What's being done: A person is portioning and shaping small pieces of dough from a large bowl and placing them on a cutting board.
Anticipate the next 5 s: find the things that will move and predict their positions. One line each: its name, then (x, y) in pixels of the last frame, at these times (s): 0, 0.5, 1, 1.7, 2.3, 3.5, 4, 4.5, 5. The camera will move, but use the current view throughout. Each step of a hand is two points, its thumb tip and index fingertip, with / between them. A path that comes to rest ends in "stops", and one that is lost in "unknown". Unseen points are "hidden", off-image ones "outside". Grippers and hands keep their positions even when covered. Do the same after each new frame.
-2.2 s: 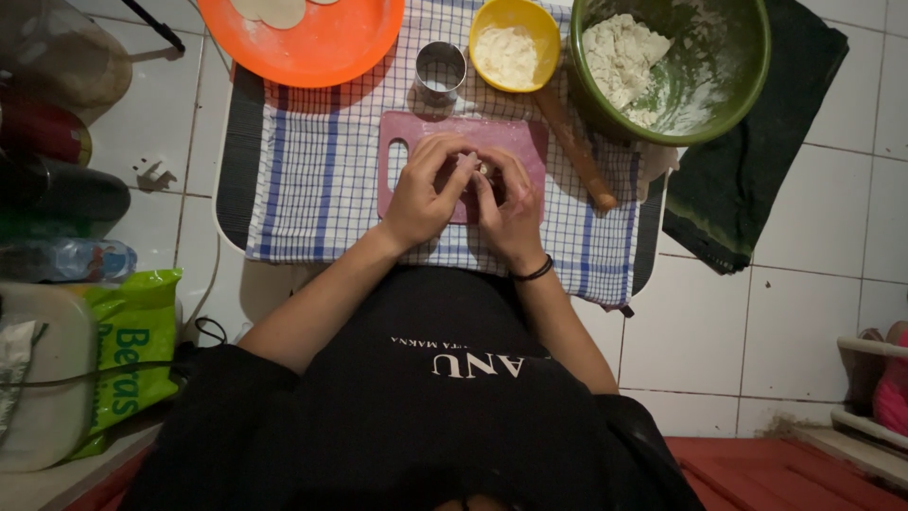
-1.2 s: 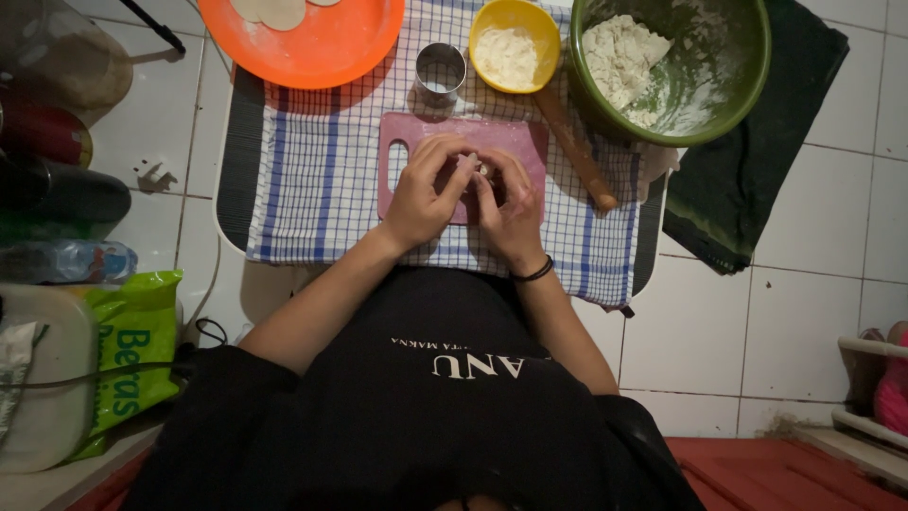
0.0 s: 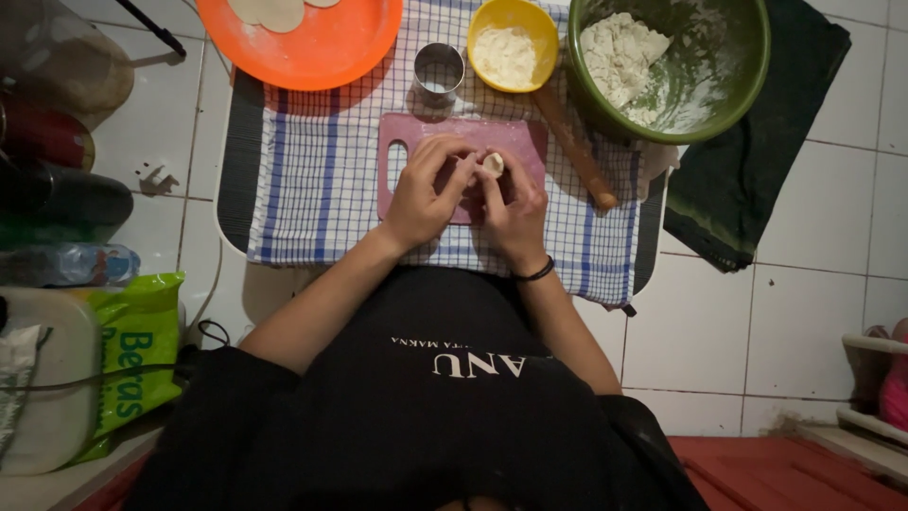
small piece of white dough: (492, 165) (488, 179) (502, 170) (500, 131) (463, 128) (457, 119) (464, 121) (466, 122) (469, 126)
left hand: (471, 161)/(477, 152) (471, 162)/(475, 152) (471, 160)/(477, 149) (464, 106)/(479, 105) (456, 84)/(482, 84) (437, 60)/(469, 77) (441, 58)/(474, 80) stops
right hand: (476, 172)/(486, 152) (482, 176)/(470, 180) (475, 174)/(487, 153) (489, 151)/(481, 101) (458, 141)/(448, 116) (456, 136)/(435, 98) (441, 148)/(440, 123) (443, 144)/(440, 127) (466, 128)/(445, 127)

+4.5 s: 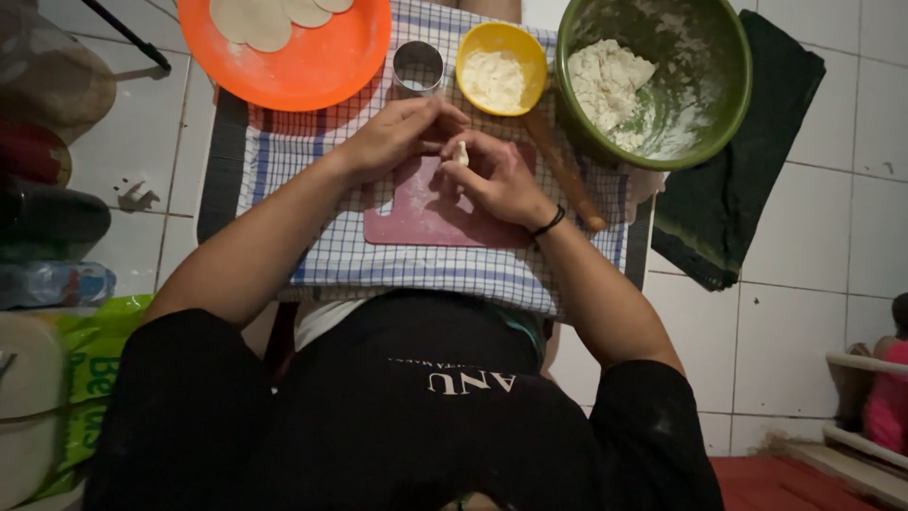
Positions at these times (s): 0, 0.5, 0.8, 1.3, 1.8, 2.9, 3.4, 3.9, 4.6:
right hand: (437, 173)/(434, 157) (459, 159)/(440, 158) (460, 154)/(442, 160) (453, 158)/(437, 130) (457, 166)/(441, 166) (450, 166)/(442, 149) (444, 176)/(430, 140) (448, 179)/(446, 143) (456, 168)/(432, 154)

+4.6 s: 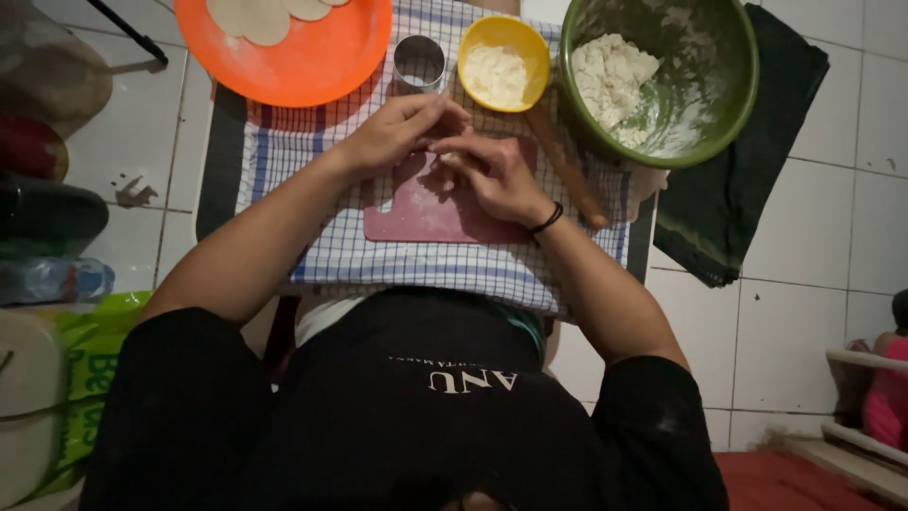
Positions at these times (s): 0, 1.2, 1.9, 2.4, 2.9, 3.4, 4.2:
right hand: (455, 164)/(431, 150) (451, 171)/(435, 147) (446, 170)/(429, 144) (451, 163)/(444, 165) (446, 168)/(423, 135) (457, 163)/(448, 163) (430, 179)/(426, 140)

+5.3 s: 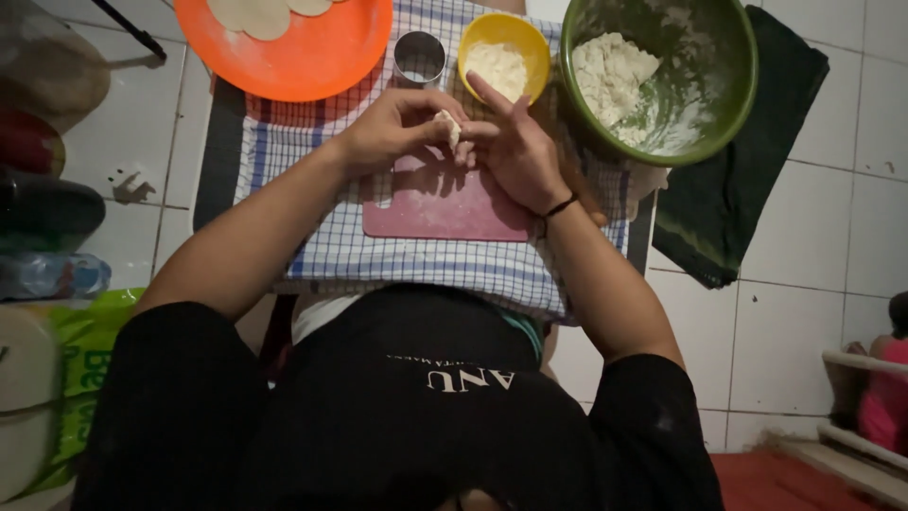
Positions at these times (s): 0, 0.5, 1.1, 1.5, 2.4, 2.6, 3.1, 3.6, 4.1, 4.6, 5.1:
left hand: (450, 131)/(463, 125) (443, 114)/(456, 119) stops
right hand: (527, 99)/(471, 79) (474, 143)/(458, 146) (475, 134)/(477, 169) (471, 138)/(469, 163) (461, 161)/(440, 158) (454, 170)/(437, 166) (449, 168)/(455, 184) (452, 160)/(454, 172) (442, 186)/(439, 178) (455, 175)/(431, 160) (447, 166)/(456, 182)

